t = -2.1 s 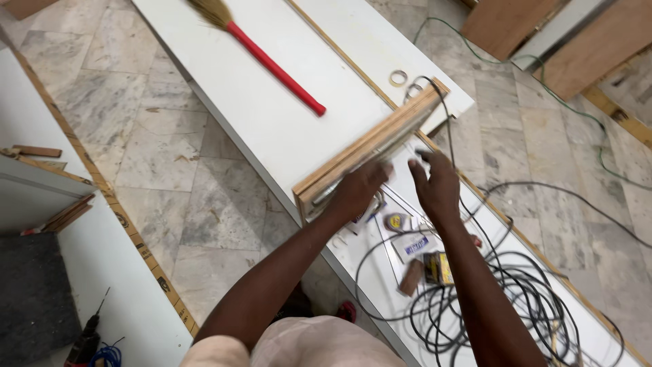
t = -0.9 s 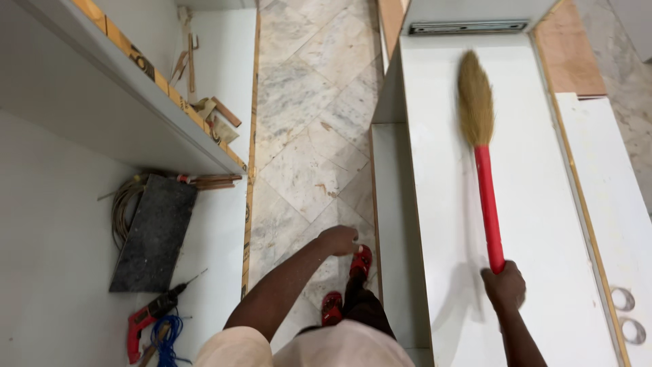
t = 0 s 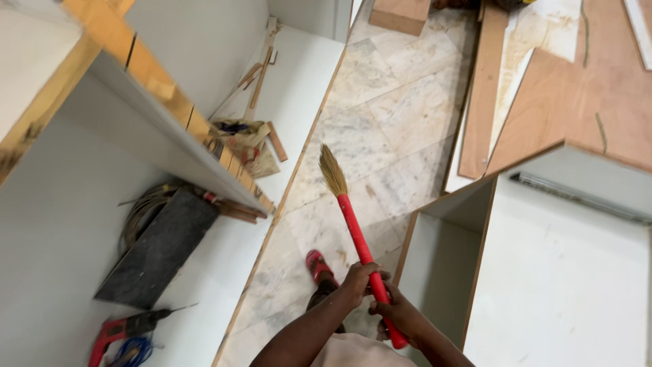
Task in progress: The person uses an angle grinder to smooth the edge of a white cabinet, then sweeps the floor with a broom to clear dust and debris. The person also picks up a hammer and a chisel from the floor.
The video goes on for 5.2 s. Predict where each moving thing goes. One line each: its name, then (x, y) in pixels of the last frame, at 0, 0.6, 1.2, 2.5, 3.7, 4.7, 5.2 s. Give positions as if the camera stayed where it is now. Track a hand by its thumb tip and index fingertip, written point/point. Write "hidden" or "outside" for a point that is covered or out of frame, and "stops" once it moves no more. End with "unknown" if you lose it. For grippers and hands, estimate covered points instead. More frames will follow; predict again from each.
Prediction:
grass broom with red handle: (346, 207) (345, 96) (330, 49) outside (387, 57) (441, 48) (390, 62)
left hand: (379, 263)/(381, 265) (375, 141)/(376, 149) (374, 67)/(378, 76) (455, 21)/(448, 32) (442, 62)/(443, 71) (481, 50)/(484, 56) (433, 58)/(439, 59)
right hand: (370, 302)/(372, 284) (372, 154)/(376, 142) (390, 54)/(378, 52) (448, 16)/(454, 11) (458, 51)/(446, 48) (484, 40)/(483, 44) (447, 49)/(439, 51)

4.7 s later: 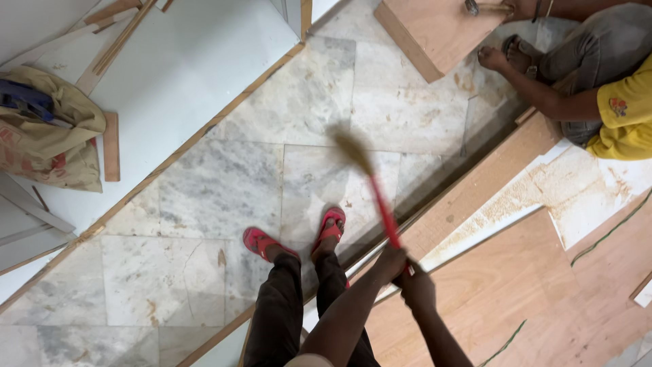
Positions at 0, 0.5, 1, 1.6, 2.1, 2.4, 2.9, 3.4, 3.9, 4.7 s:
grass broom with red handle: (376, 188) (266, 182) (381, 76) (379, 44) (418, 77) (350, 211) (330, 210) (231, 289) (406, 179) (419, 171)
left hand: (407, 247)/(406, 254) (338, 211)/(346, 216) (399, 167)/(391, 174) (389, 127)/(391, 137) (391, 161)/(375, 168) (280, 253)/(259, 245) (266, 189)/(257, 181) (185, 222)/(194, 207) (323, 169)/(312, 151) (337, 140)/(327, 126)
right hand: (398, 264)/(403, 257) (349, 229)/(345, 215) (400, 180)/(405, 163) (405, 131)/(408, 115) (374, 174)/(389, 172) (239, 231)/(248, 244) (291, 181)/(296, 188) (205, 208)/(203, 221) (309, 178)/(322, 188) (348, 149)/(345, 154)

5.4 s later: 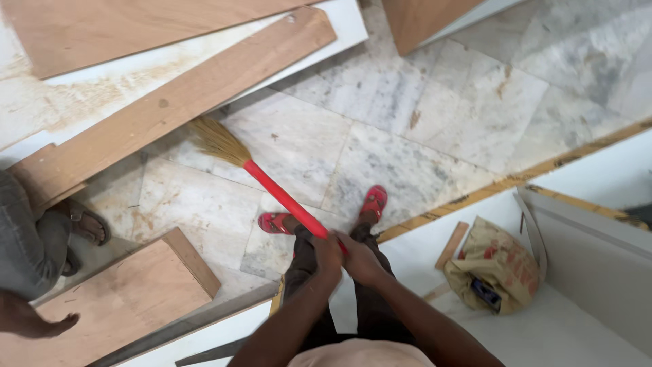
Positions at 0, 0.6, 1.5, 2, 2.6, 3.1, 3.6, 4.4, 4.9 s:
grass broom with red handle: (257, 172) (268, 217) (403, 101) (440, 230) (550, 185) (484, 228) (431, 288) (409, 299) (501, 237)
left hand: (332, 230)/(326, 234) (327, 261)/(322, 268) (418, 178)/(406, 183) (422, 266)/(404, 257) (457, 227)/(453, 215) (435, 217)/(429, 211) (377, 285)/(369, 271) (325, 306)/(337, 286) (441, 244)/(438, 234)
right hand: (339, 254)/(337, 232) (346, 281)/(337, 262) (446, 194)/(445, 172) (406, 262)/(397, 263) (469, 225)/(470, 223) (446, 208)/(436, 207) (372, 269)/(366, 265) (331, 298)/(330, 293) (455, 242)/(441, 238)

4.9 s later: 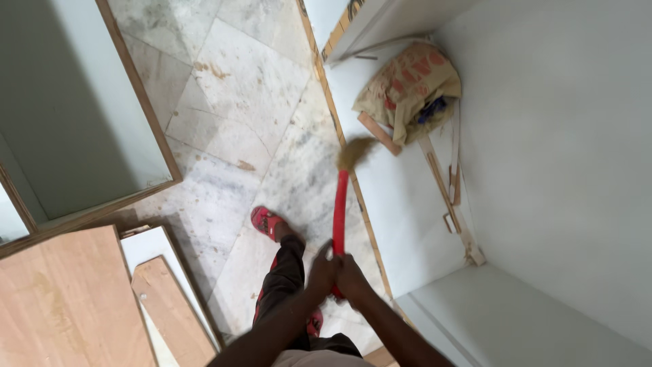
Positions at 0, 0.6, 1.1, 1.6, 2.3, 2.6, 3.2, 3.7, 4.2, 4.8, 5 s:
grass broom with red handle: (342, 181) (270, 98) (283, 155) (209, 67) (120, 2) (172, 73) outside (238, 61) (201, 71) outside (188, 76)
left hand: (336, 255)/(331, 242) (311, 219)/(294, 199) (268, 178)/(269, 183) (290, 166)/(298, 169) (207, 37)/(222, 36) (281, 53)/(295, 53) outside/(249, 5) (284, 31)/(294, 27) (290, 39)/(299, 39) outside (266, 52)/(282, 53)
right hand: (330, 259)/(327, 262) (312, 228)/(311, 222) (261, 191)/(256, 195) (286, 173)/(286, 151) (202, 43)/(199, 31) (284, 46)/(269, 35) outside (296, 31)/(301, 31) (291, 20)/(278, 22) outside (251, 13)/(243, 18)

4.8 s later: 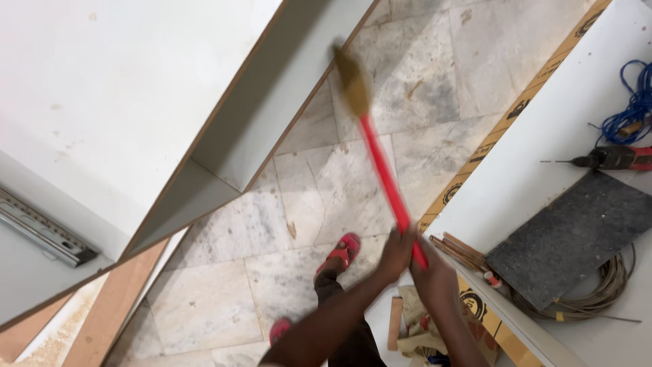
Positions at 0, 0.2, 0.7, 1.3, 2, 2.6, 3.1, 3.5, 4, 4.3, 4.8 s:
grass broom with red handle: (369, 131) (315, 225) outside (395, 9) (380, 109) outside (363, 122) (442, 100) (428, 57) (438, 184) (505, 99)
left hand: (413, 229)/(410, 232) (378, 260)/(387, 268) (449, 139)/(440, 154) (447, 75)/(452, 89) (449, 161)/(471, 173) (480, 125)/(478, 118) (332, 156)/(321, 161) (321, 183)/(338, 169) (358, 104)/(347, 104) (334, 219)/(335, 214) (432, 159)/(420, 158)
right hand: (409, 255)/(416, 235) (391, 277)/(386, 261) (445, 164)/(459, 139) (455, 74)/(464, 68) (466, 177)/(462, 169) (439, 140)/(453, 143) (324, 151)/(319, 166) (356, 139)/(345, 143) (372, 92)/(364, 95) (356, 187)/(346, 184) (419, 162)/(413, 157)

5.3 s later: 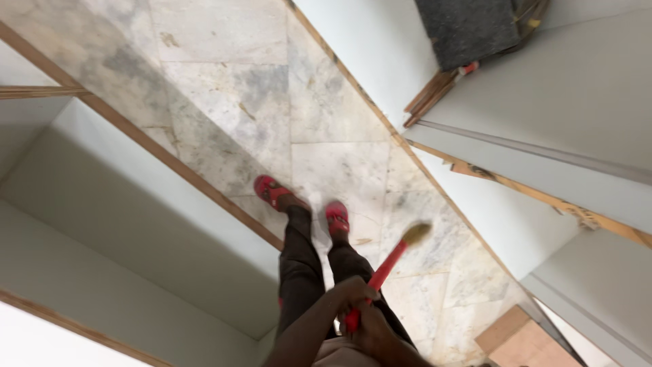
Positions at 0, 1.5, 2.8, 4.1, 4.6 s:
grass broom with red handle: (398, 251) (322, 117) outside outside (287, 155)
left hand: (378, 294)/(368, 298) (333, 244)/(323, 222) (246, 83)/(238, 76) (216, 75)/(194, 64) (285, 208)/(282, 200)
right hand: (352, 293)/(347, 296) (316, 282)/(317, 270) (248, 120)/(250, 128) (237, 108)/(249, 113) (253, 218)/(253, 231)

